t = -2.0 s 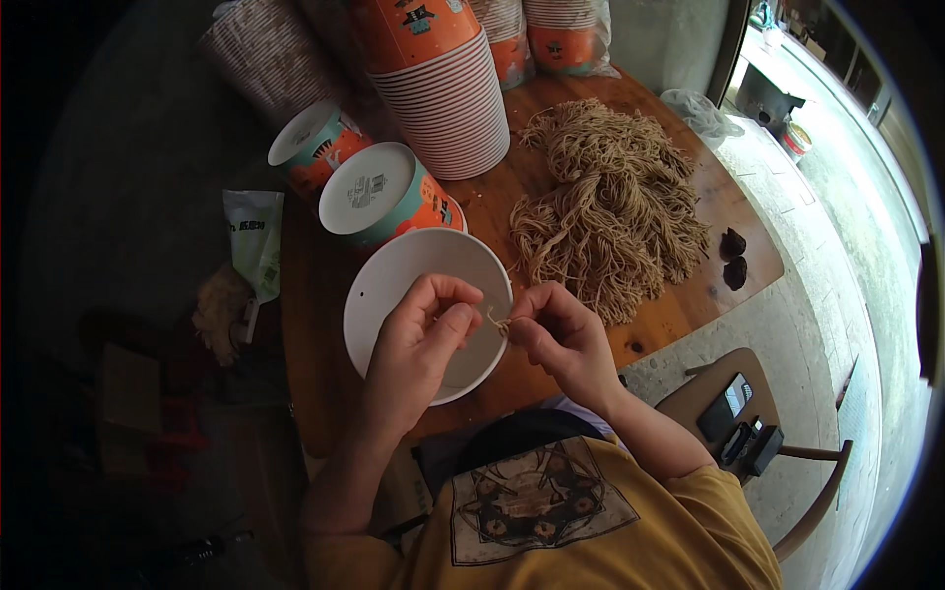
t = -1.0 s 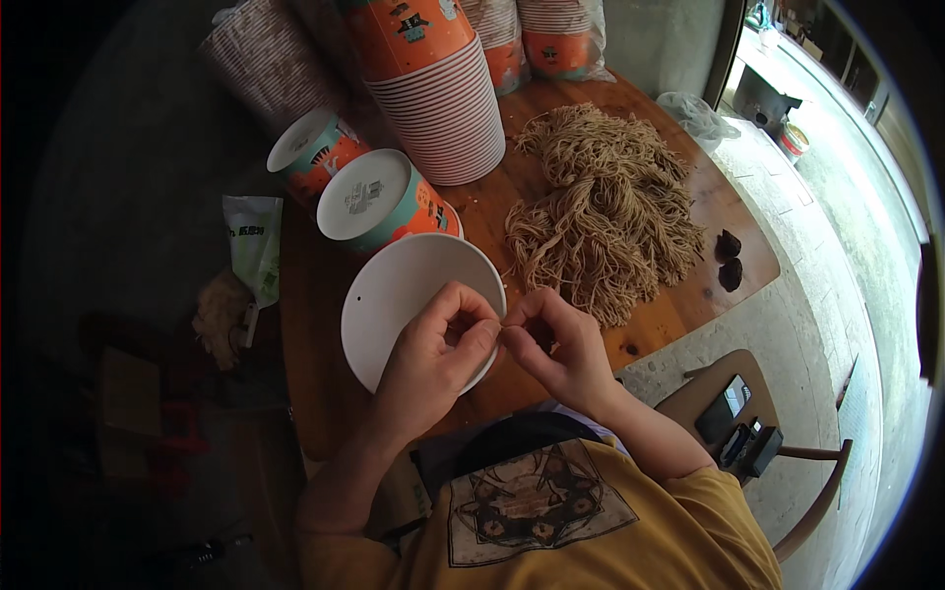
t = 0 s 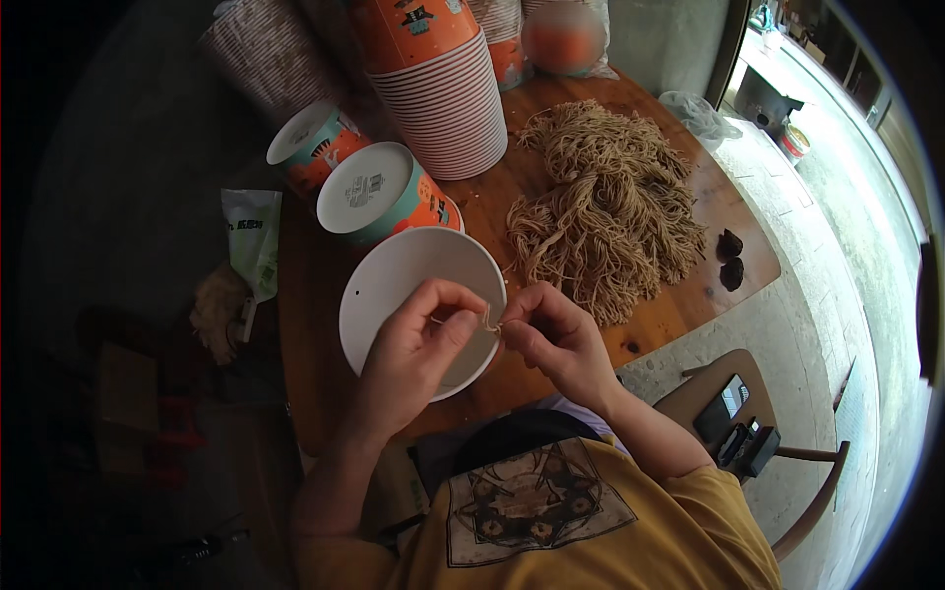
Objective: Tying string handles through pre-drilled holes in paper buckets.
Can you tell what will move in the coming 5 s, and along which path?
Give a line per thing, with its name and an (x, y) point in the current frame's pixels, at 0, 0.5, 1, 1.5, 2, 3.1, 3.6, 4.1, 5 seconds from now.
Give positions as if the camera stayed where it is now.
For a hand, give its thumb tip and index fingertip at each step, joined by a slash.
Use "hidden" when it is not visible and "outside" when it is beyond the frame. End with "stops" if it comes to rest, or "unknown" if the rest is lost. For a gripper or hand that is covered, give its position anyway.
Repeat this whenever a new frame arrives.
piece of tan string: (493, 326) (502, 314) (501, 298) (489, 286) (489, 288) (500, 280) (495, 284) (498, 291) (527, 322)
left hand: (473, 318)/(480, 315) (502, 332)/(498, 325) (484, 318)/(487, 315) (464, 288)/(473, 294) (485, 285)/(499, 286) (465, 275)/(483, 288) (483, 276)/(494, 280) (496, 272)/(507, 278) (535, 333)/(534, 315)
right hand: (509, 327)/(509, 322) (517, 309)/(512, 303) (538, 297)/(526, 301) (509, 317)/(508, 296) (501, 299)/(488, 274) (546, 362)/(552, 351) (516, 292)/(510, 276) (512, 297)/(504, 280) (550, 301)/(544, 280)

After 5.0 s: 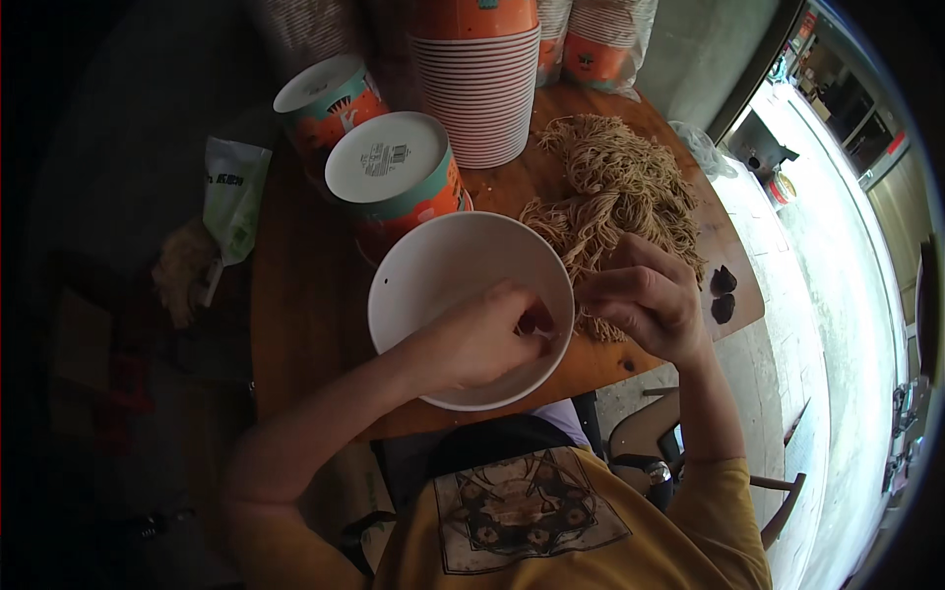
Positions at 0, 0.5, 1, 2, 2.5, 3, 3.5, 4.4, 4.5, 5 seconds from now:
piece of tan string: (549, 330) (552, 316) (569, 322) (575, 284) (564, 276) (571, 288) (564, 253) (568, 260) (567, 261) (570, 274)
left hand: (551, 342)/(547, 322) (539, 324)/(551, 321) (556, 337)/(566, 327) (551, 253)/(558, 248) (550, 266)/(561, 256) (572, 299)/(582, 291) (555, 265)/(570, 266) (552, 275)/(564, 281) (547, 276)/(560, 282) (560, 268)/(568, 274)
right hand: (586, 313)/(586, 292) (571, 298)/(569, 286) (591, 275)/(579, 272) (602, 284)/(587, 283) (581, 284)/(574, 277) (559, 249)/(551, 246) (606, 244)/(604, 234) (591, 286)/(580, 272) (587, 291)/(574, 275) (579, 294)/(582, 289)

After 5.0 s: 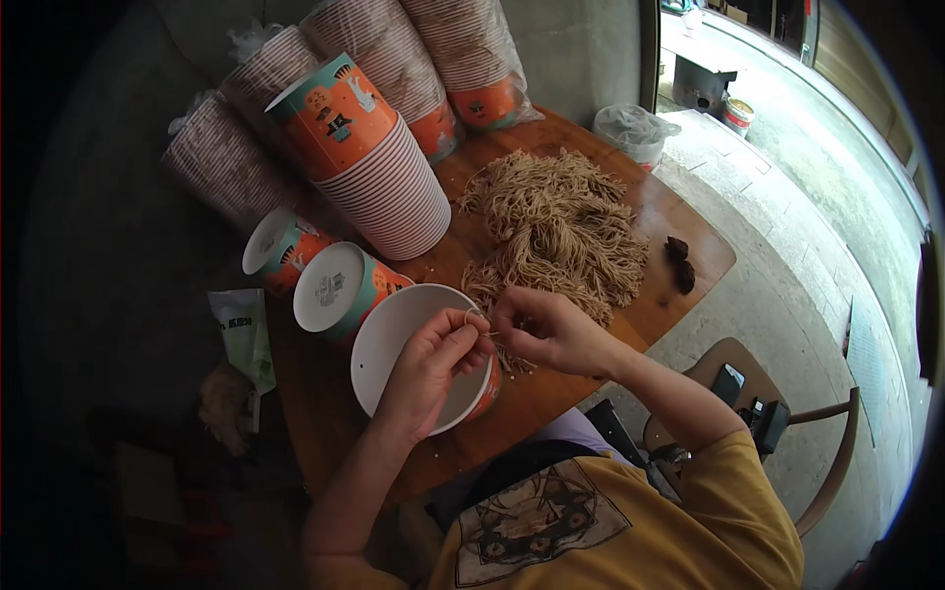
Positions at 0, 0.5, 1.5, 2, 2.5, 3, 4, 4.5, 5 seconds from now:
left hand: (471, 327)/(482, 328) (481, 334)/(488, 324) (489, 343)/(475, 317) (485, 341)/(472, 308) (480, 352)/(475, 313) (471, 350)/(462, 333) (471, 344)/(463, 330) (468, 343)/(460, 322) (476, 340)/(469, 322)
right hand: (502, 338)/(506, 332) (498, 358)/(503, 371) (512, 331)/(516, 326) (502, 338)/(499, 324) (492, 348)/(495, 331) (489, 348)/(494, 332) (491, 346)/(494, 338) (492, 346)/(494, 340) (503, 345)/(497, 330)

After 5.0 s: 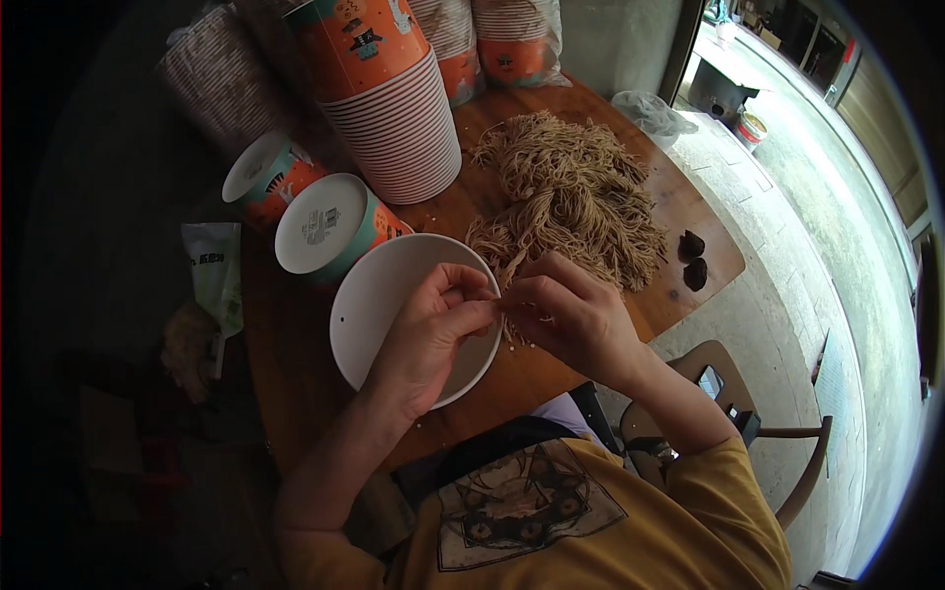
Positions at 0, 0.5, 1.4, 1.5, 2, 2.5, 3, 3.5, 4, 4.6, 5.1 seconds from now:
piece of tan string: (499, 304) (507, 316) (514, 311) (511, 311) (509, 320) (504, 321) (507, 323) (513, 328) (518, 329) (521, 319) (509, 324)
left hand: (491, 304)/(484, 282) (504, 309)/(489, 286) (507, 314)/(495, 295) (507, 314)/(496, 293) (499, 325)/(498, 288) (496, 318)/(478, 293) (500, 325)/(498, 306) (503, 325)/(502, 316) (506, 327)/(507, 321) (502, 317)/(500, 314) (496, 322)/(492, 318)
right hand: (520, 314)/(519, 296) (518, 314)/(520, 297) (532, 298)/(529, 304) (522, 315)/(525, 309) (522, 324)/(523, 320) (510, 339)/(512, 308) (522, 336)/(527, 316) (529, 340)/(533, 309) (531, 341)/(536, 324) (541, 327)/(540, 326) (528, 338)/(533, 326)

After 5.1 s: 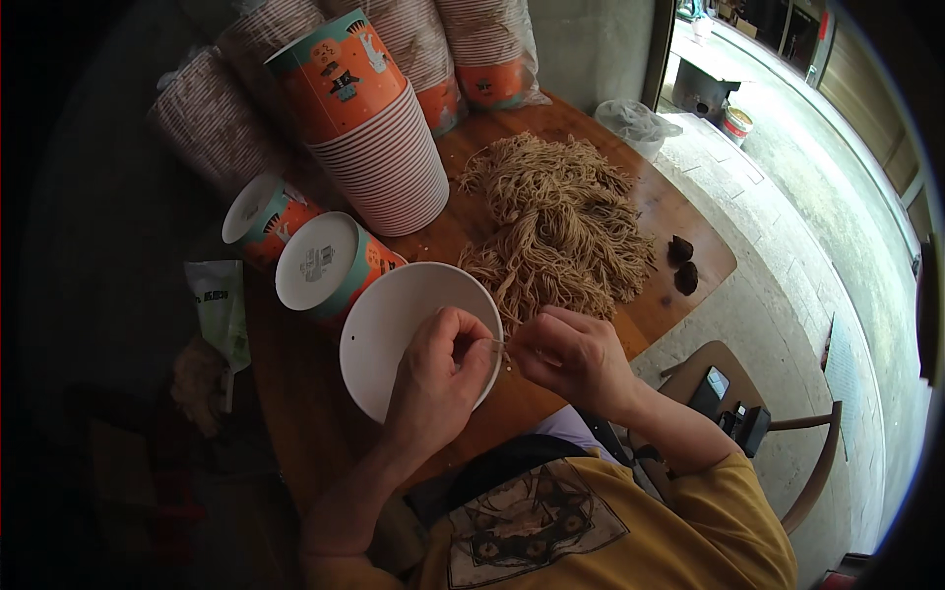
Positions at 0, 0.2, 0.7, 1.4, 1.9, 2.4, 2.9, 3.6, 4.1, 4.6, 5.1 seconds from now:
orange paper bucket with white interior: (419, 344) (419, 344) (396, 356) (380, 384) (391, 387) (378, 372) (378, 454) (381, 399) (384, 397) (388, 401) (376, 400)
piece of tan string: (501, 345) (504, 347) (459, 390) (416, 453) (408, 459) (388, 356) (351, 372) (412, 359) (390, 339) (389, 335) (394, 345)
left hand: (487, 345)/(484, 341) (489, 345)/(475, 341) (435, 435)/(428, 425) (449, 423)/(449, 408) (426, 426)/(428, 409) (293, 397)/(310, 400) (276, 409)/(281, 386) (389, 444)/(396, 401) (389, 444)/(395, 400) (390, 442)/(398, 393) (401, 415)/(407, 395)
right hand: (520, 357)/(524, 346) (525, 359)/(525, 349) (464, 353)/(451, 346) (410, 422)/(395, 419) (366, 409)/(348, 411) (627, 226)/(558, 215) (586, 246)/(541, 275) (542, 318)/(512, 319) (441, 417)/(443, 411) (431, 416)/(440, 413) (428, 414)/(433, 410)

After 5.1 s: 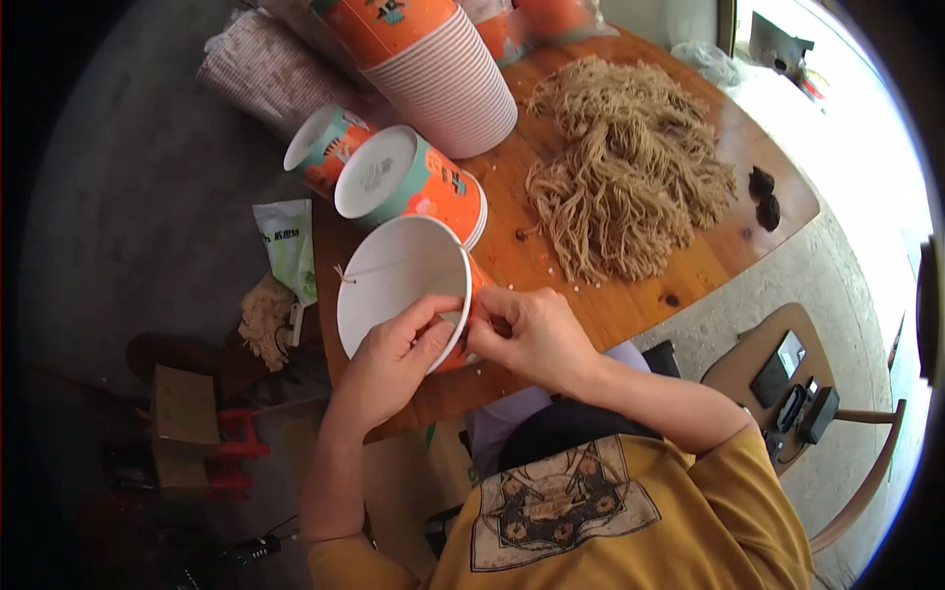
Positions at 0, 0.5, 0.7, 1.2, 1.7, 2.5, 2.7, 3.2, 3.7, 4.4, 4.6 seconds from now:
orange paper bucket with white interior: (411, 295) (385, 300) stops
piece of tan string: (443, 251) (463, 258) (468, 261) (460, 263) (456, 285) (491, 265) (499, 259) (495, 256) (501, 281) (483, 264) (497, 278)
left hand: (445, 324)/(455, 305) (425, 292)/(429, 295) (425, 274)/(439, 282) (459, 266)/(473, 263) (482, 281)/(499, 282) (493, 270)/(515, 270) (497, 268)/(520, 270) (495, 262)/(506, 273) (490, 271)/(500, 268) (487, 274)/(492, 266) (491, 277)/(492, 270)
right hand: (475, 327)/(483, 324) (506, 333)/(511, 319) (518, 325)/(519, 312) (460, 273)/(474, 265) (443, 288)/(452, 271) (505, 273)/(499, 253) (520, 253)/(522, 238) (519, 270)/(526, 248) (517, 311)/(524, 298) (537, 282)/(517, 257) (518, 305)/(521, 265)

